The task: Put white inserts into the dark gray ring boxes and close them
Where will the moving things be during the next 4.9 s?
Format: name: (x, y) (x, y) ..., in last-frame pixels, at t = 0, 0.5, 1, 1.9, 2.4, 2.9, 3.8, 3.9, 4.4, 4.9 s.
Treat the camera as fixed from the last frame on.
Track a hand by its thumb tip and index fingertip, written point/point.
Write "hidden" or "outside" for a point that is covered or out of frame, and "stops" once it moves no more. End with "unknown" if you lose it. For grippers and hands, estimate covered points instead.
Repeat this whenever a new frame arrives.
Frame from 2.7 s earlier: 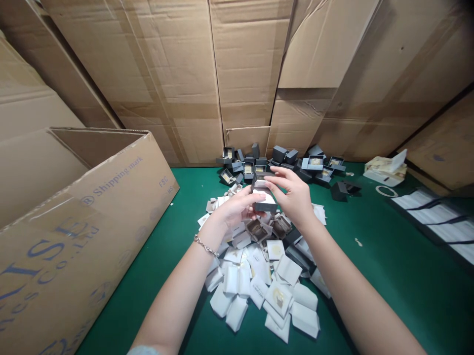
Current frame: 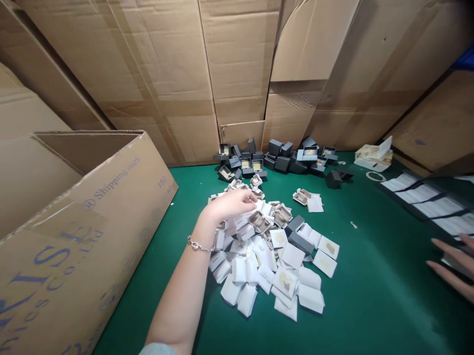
dark gray ring box: (225, 173) (225, 173) (225, 172) (228, 170) (229, 181) (232, 179) (253, 185) stops
white lid liner insert: hidden hidden hidden hidden (256, 194) (260, 174) (253, 181) (252, 183) (254, 189) (257, 193)
left hand: (254, 203)/(257, 202) (224, 193)/(227, 191) (224, 172)/(219, 169) (218, 160)/(217, 150) (223, 173)/(226, 165) (230, 172)/(229, 176) (255, 176)/(253, 172) (254, 174)/(254, 172) (258, 179)/(258, 173) (257, 178)/(256, 170)

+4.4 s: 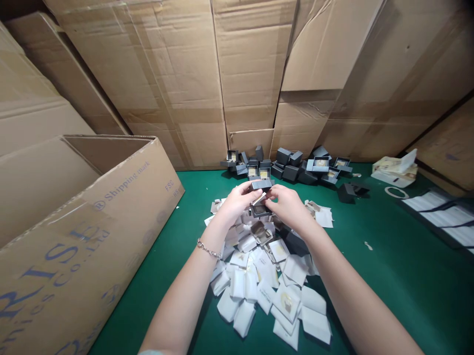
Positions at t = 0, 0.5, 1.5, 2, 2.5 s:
left hand: (263, 190)/(264, 183) (263, 189)/(263, 180) (268, 200)/(269, 184) (260, 198)/(261, 194) (265, 193)/(264, 190)
right hand: (267, 200)/(263, 204) (269, 203)/(265, 201) (260, 203)/(255, 194) (263, 208)/(257, 192) (256, 206)/(251, 190)

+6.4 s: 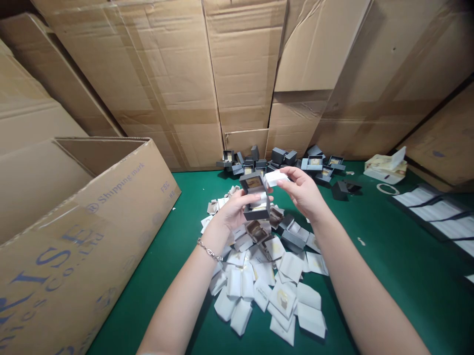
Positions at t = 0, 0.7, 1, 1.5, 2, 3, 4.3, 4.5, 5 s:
dark gray ring box: (255, 196) (253, 196) (254, 196) (246, 184) (274, 192) (259, 193) (259, 187) (259, 187) (256, 185)
white lid liner insert: (257, 203) (256, 204) (257, 204) (271, 197) (284, 191) hidden hidden hidden hidden
white ring cushion insert: (276, 177) (269, 181) (271, 181) (279, 175) (308, 162) (272, 183) (260, 194) (260, 194) (253, 193)
left hand: (263, 195)/(263, 189) (262, 194)/(256, 189) (263, 195)/(259, 190) (249, 180)/(244, 177) (280, 210)/(280, 202) (255, 183)/(260, 183) (253, 186)/(257, 176) (253, 185)/(259, 177) (257, 185)/(253, 177)
right hand: (277, 181)/(280, 173) (271, 191)/(269, 169) (269, 192)/(267, 174) (275, 173)/(269, 175) (301, 164)/(299, 161) (269, 193)/(266, 177) (265, 201)/(257, 187) (264, 201)/(255, 187) (262, 190)/(248, 183)

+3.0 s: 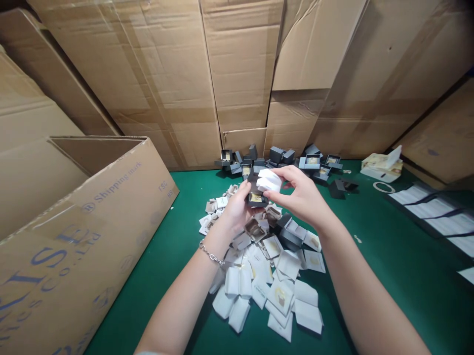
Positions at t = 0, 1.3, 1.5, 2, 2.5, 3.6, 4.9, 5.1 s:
dark gray ring box: (257, 191) (256, 186) (257, 186) (253, 184) (245, 181) (249, 183) (257, 184) (257, 185)
white ring cushion insert: (269, 181) (258, 193) (257, 193) (250, 192) (248, 189) (250, 194) hidden hidden
left hand: (253, 181)/(257, 182) (251, 185)/(255, 175) (251, 184)/(256, 176) (255, 184)/(250, 176) (245, 178)/(242, 173) (232, 179)/(245, 173) (241, 181)/(251, 176) (246, 182)/(251, 177)
right hand: (266, 192)/(264, 176) (262, 199)/(254, 186) (262, 200)/(253, 186) (259, 188)/(245, 182) (252, 189)/(252, 178) (256, 186)/(254, 184) (251, 189)/(247, 189) (251, 188)/(249, 188)

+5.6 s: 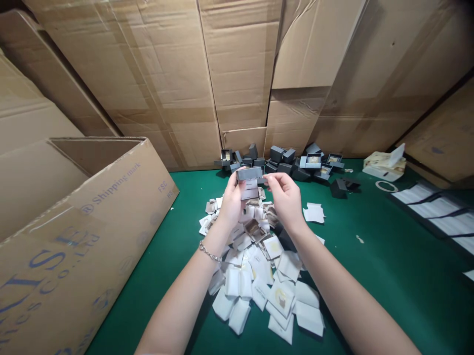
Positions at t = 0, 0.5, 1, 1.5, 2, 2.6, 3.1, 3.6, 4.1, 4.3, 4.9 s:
dark gray ring box: (250, 182) (253, 185) (256, 188) (259, 181) (255, 178) (233, 169) (227, 167) (231, 170) (250, 185) (252, 187) (258, 192)
white ring cushion insert: (250, 193) (255, 196) (257, 199) (256, 192) (256, 186) (237, 177) (231, 173) (234, 175) (249, 189) (250, 190) (257, 197)
white padded insert: hidden hidden hidden hidden hidden hidden (234, 245) (233, 234) (265, 178) (268, 180) (259, 186)
left hand: (246, 177)/(246, 169) (254, 181)/(255, 179) (257, 183)/(256, 178) (259, 189)/(257, 182) (260, 188)/(260, 183) (239, 178)/(237, 174) (232, 174)/(231, 173) (234, 176)/(234, 176) (250, 188)/(250, 184) (251, 190)/(252, 185) (256, 195)/(254, 187)
right hand: (266, 178)/(261, 181) (253, 185)/(255, 186) (254, 185)/(257, 187) (257, 181)/(261, 185) (256, 188)/(256, 185) (252, 192)/(247, 190) (237, 258)/(233, 254) (244, 233)/(243, 238) (268, 182)/(267, 178) (273, 181)/(266, 173) (265, 187)/(257, 183)

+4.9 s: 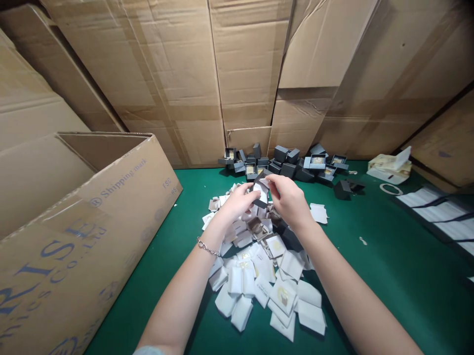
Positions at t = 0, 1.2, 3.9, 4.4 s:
dark gray ring box: (262, 190) (277, 191) hidden (456, 256)
white ring cushion insert: (261, 195) (274, 197) hidden hidden
white padded insert: (264, 184) (278, 183) hidden hidden
left hand: (260, 193)/(258, 186) (271, 195)/(275, 192) (227, 210)/(224, 200) (230, 203)/(225, 197)
right hand: (270, 185)/(262, 181) (276, 176)/(272, 174) (356, 197)/(364, 188) (282, 234)/(282, 216)

